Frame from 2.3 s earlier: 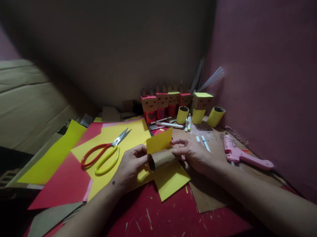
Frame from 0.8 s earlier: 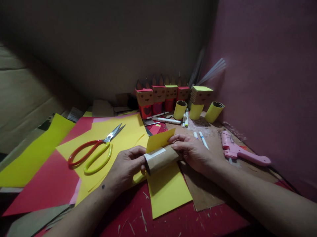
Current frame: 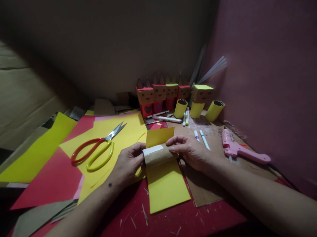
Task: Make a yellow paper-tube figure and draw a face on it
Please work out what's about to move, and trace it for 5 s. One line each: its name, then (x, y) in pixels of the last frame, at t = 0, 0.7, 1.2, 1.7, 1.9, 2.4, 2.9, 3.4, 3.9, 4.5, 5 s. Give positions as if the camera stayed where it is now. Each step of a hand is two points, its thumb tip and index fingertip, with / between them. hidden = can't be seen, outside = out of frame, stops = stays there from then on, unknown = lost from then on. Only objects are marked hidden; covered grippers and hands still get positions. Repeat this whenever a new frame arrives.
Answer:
cardboard tube with white patch: (159, 155) (161, 147) (162, 139) (156, 141) (158, 137) (158, 134) (160, 136) (160, 135) (154, 134) (157, 140) (157, 141)
yellow paper strip: (166, 180) (165, 174) (165, 174) (162, 160) (162, 151) (162, 148) (163, 149) (162, 151) (159, 151) (163, 157) (162, 161)
pink hot glue gun: (238, 149) (238, 149) (238, 149) (238, 149) (238, 149) (238, 149) (238, 149) (238, 149) (238, 149) (240, 140) (212, 173)
left hand: (151, 155)/(152, 151) (157, 154)/(161, 155) (139, 195)/(149, 191) (144, 165)/(145, 171) (145, 148)/(146, 153) (156, 146)/(155, 143) (162, 150)/(159, 155) (161, 150)/(160, 143) (160, 144)/(157, 144) (163, 152)/(160, 152) (163, 155)/(163, 150)
right hand: (168, 151)/(169, 145) (170, 145)/(171, 141) (172, 142)/(173, 137) (173, 147)/(164, 140) (169, 156)/(163, 136) (170, 148)/(169, 134) (171, 149)/(171, 132) (170, 150)/(169, 132) (182, 144)/(172, 127) (241, 147)/(234, 135) (201, 183)/(180, 157)

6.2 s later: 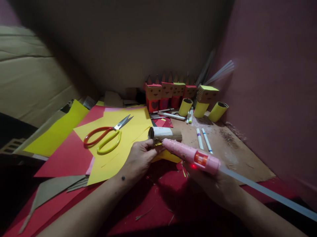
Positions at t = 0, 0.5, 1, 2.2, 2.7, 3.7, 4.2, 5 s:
pink hot glue gun: (193, 156) (200, 155) (206, 154) (216, 151) (218, 150) (232, 147) (236, 146) (236, 146)
left hand: (169, 147)/(170, 145) (169, 146)/(170, 144) (167, 146)/(169, 141) (168, 145)/(166, 142) (167, 145)/(165, 142) (167, 143)/(164, 141) (167, 144)/(166, 146) (165, 141)/(166, 146)
right hand: (184, 162)/(171, 146) (191, 162)/(177, 143) (193, 162)/(184, 141) (202, 160)/(194, 139) (206, 158)/(195, 139) (216, 139)/(207, 139) (185, 123)/(182, 138) (177, 146)/(173, 137)

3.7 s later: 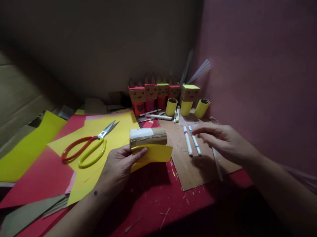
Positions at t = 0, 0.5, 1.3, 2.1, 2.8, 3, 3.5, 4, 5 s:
cardboard tube with white patch: (148, 137) (150, 138) (152, 138) (154, 138) (155, 136) (154, 137) (155, 136) (149, 135) (148, 117)
yellow paper strip: (154, 154) (153, 155) (154, 153) (155, 153) (155, 151) (154, 152) (155, 151) (150, 151) (149, 134)
left hand: (151, 147)/(150, 144) (152, 148)/(152, 149) (150, 145)/(154, 149) (153, 148)/(155, 155) (148, 147)/(144, 145) (148, 145)/(145, 152) (149, 146)/(148, 149) (148, 142)/(146, 140) (140, 128)/(132, 134)
right hand: (199, 136)/(192, 136) (168, 124)/(167, 140) (161, 149)/(158, 139) (161, 148)/(161, 143) (160, 144)/(159, 140) (160, 144)/(157, 139) (159, 144)/(159, 141) (164, 132)/(163, 144) (155, 126)/(166, 133)

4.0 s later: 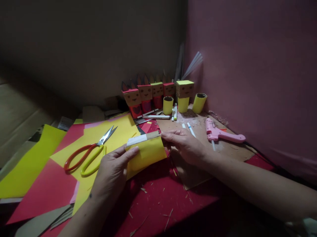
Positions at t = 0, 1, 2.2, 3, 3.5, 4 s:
cardboard tube with white patch: (144, 138) (140, 119) (143, 126) (145, 132) stops
yellow paper strip: (147, 154) (143, 137) (146, 144) (146, 141) (146, 138) (149, 143)
left hand: (144, 145)/(143, 142) (134, 132)/(128, 139) (138, 138)/(139, 133) (142, 141)/(140, 135) (141, 142)/(138, 135) (145, 143)/(143, 138)
right hand: (158, 134)/(159, 145) (148, 128)/(161, 134) (153, 135)/(161, 139) (153, 141)/(152, 136) stops

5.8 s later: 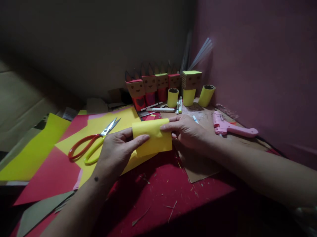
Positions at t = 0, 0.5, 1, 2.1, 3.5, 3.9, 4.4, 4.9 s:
yellow paper strip: (153, 137) (150, 136) (149, 134) (149, 132) (150, 133) (152, 137) (154, 138) (155, 129)
right hand: (158, 131)/(162, 129) (155, 132)/(157, 131) (153, 134)/(151, 129) (159, 119)/(160, 123) (156, 130)/(153, 128) (156, 131)/(154, 129) (151, 136)/(151, 130) (162, 125)/(161, 123)

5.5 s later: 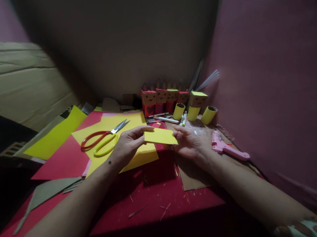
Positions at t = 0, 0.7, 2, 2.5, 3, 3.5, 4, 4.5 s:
scissors with red and yellow handles: (107, 136) (107, 136) (108, 136) (100, 132) (106, 139) (114, 148) stops
left hand: (151, 137)/(154, 131) (150, 130)/(151, 130) (102, 141)/(104, 136) (97, 137)/(97, 128) unknown
right hand: (171, 128)/(173, 132) (165, 138)/(172, 132) (168, 131)/(165, 129) (168, 133)/(164, 130) (169, 133)/(166, 131) (170, 134)/(163, 134) (170, 133)/(161, 134) (170, 131)/(163, 135)

